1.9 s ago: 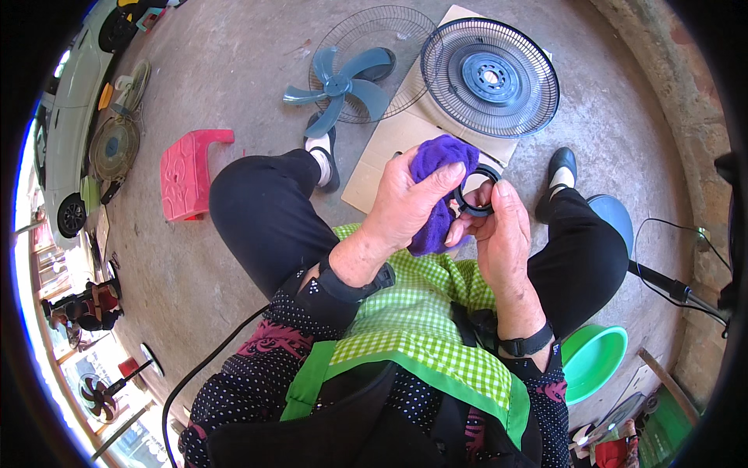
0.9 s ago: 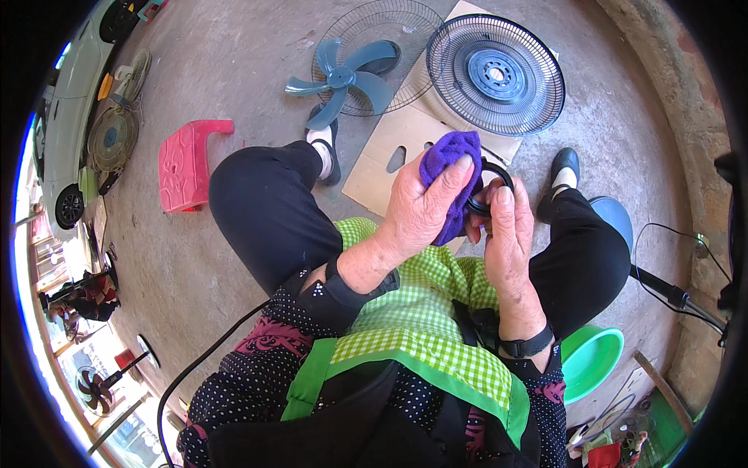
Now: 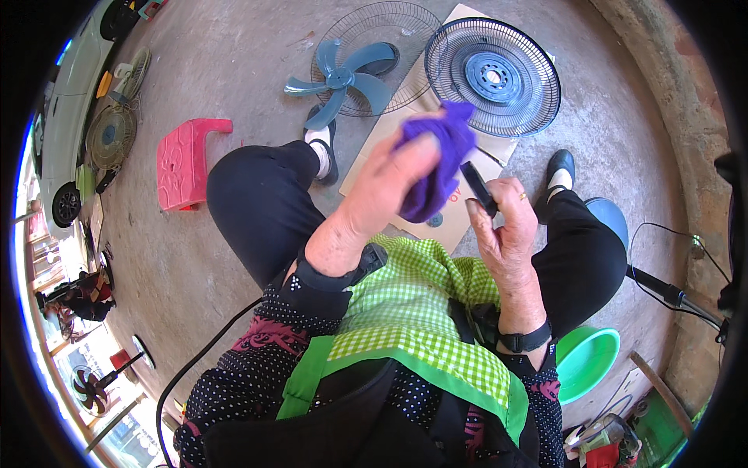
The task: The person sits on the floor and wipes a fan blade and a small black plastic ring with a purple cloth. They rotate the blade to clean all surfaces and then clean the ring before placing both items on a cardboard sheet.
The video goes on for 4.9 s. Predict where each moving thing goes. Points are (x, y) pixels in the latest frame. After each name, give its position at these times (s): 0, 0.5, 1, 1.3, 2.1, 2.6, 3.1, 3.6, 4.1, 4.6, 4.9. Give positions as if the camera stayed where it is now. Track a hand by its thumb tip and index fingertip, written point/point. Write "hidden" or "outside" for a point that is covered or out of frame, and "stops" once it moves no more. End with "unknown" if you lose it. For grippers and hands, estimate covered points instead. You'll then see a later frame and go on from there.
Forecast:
purple cloth: (437, 161) (435, 180) (457, 174) (452, 175) (436, 176) (454, 181) (428, 162) (458, 190) (444, 171) (450, 191) (434, 158)
black plastic ring: (478, 188) (472, 185) (457, 207) (447, 219) (483, 171) (464, 214) (457, 189) (495, 181) (476, 179) (489, 178) (501, 157)
left hand: (441, 149)/(457, 122) (440, 144)/(448, 126) (453, 164)/(464, 148) (463, 164)/(470, 175) (432, 132)/(452, 152) (464, 177)/(452, 166) (436, 129)/(440, 139) (476, 176)/(481, 169) (457, 163)/(455, 160) (461, 159)/(476, 164) (451, 145)/(451, 135)
right hand: (471, 205)/(481, 196) (450, 214)/(462, 197) (438, 221)/(456, 213) (433, 235)/(456, 233) (469, 201)/(469, 174) (443, 221)/(450, 199) (447, 215)/(450, 202) (514, 181)/(489, 194) (503, 175)/(472, 190) (504, 170)/(478, 179) (525, 153)/(495, 159)

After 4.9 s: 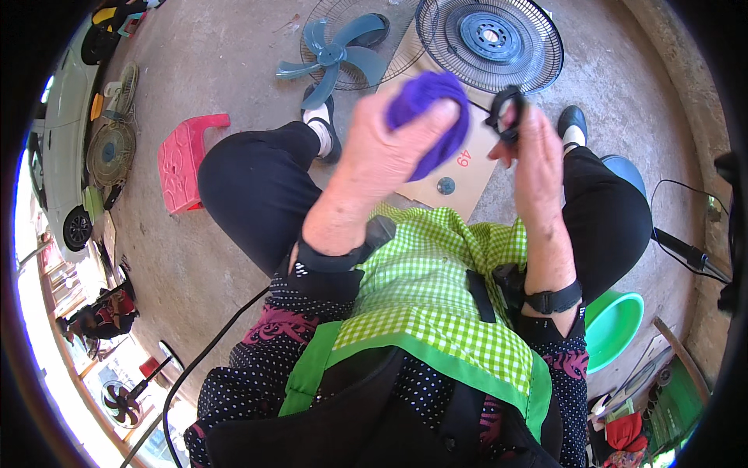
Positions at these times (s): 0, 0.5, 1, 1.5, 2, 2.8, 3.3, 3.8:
purple cloth: (430, 119) (317, 118) (343, 109) (355, 104) (353, 104) (416, 108) (441, 129) (439, 139)
black plastic ring: (506, 113) (482, 142) (466, 165) (461, 161) (461, 161) hidden hidden hidden
grey-blue fan blade cap: (445, 185) (445, 185) (445, 185) (445, 185) (447, 181) (472, 103) (470, 131) (484, 112)
left hand: (446, 102)/(447, 93) (262, 93)/(288, 67) (281, 98)/(305, 70) (306, 83)/(325, 66) (317, 82)/(331, 70) (402, 104)/(417, 75) (453, 113)/(437, 110) (449, 146)/(446, 95)
right hand: (533, 107)/(500, 116) (491, 136)/(486, 145) (473, 157)/(473, 164) (453, 201)/(456, 182) (447, 196)/(449, 188) (502, 100)/(458, 103) (467, 118)/(445, 143) (487, 107)/(459, 125)

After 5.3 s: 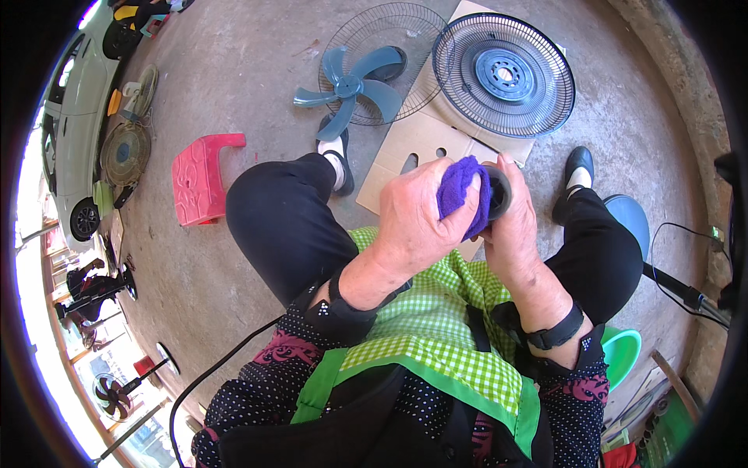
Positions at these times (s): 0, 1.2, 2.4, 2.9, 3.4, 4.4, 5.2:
purple cloth: (464, 194) (461, 193) (479, 185) (477, 197) (429, 171) (447, 211) (459, 234)
grey-blue fan blade cap: (497, 193) (483, 206) hidden (503, 194) (523, 175) (509, 168) (509, 173)
left hand: (477, 183)/(464, 168) (466, 192)/(458, 175) (491, 212)/(497, 178) (452, 225)/(477, 216) (426, 190)/(447, 160) (448, 198)/(478, 167) (450, 229)/(489, 183)
right hand: (506, 158)/(469, 177) (486, 168)/(463, 195) (511, 158)/(480, 161) (508, 152)/(472, 186) (532, 145)/(503, 167) (528, 133)/(489, 168) (518, 133)/(489, 167)

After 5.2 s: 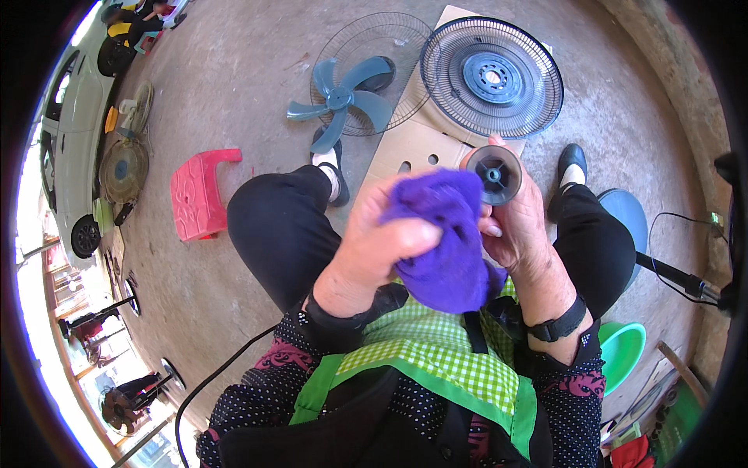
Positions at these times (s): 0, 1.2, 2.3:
purple cloth: (442, 239) (429, 216) (401, 177)
grey-blue fan blade cap: (493, 175) (489, 161) (460, 157)
left hand: (432, 234)/(470, 187) (403, 208)/(456, 158) (376, 142)/(383, 122)
right hand: (500, 136)/(473, 171) (523, 136)/(484, 134) (473, 183)/(469, 157)

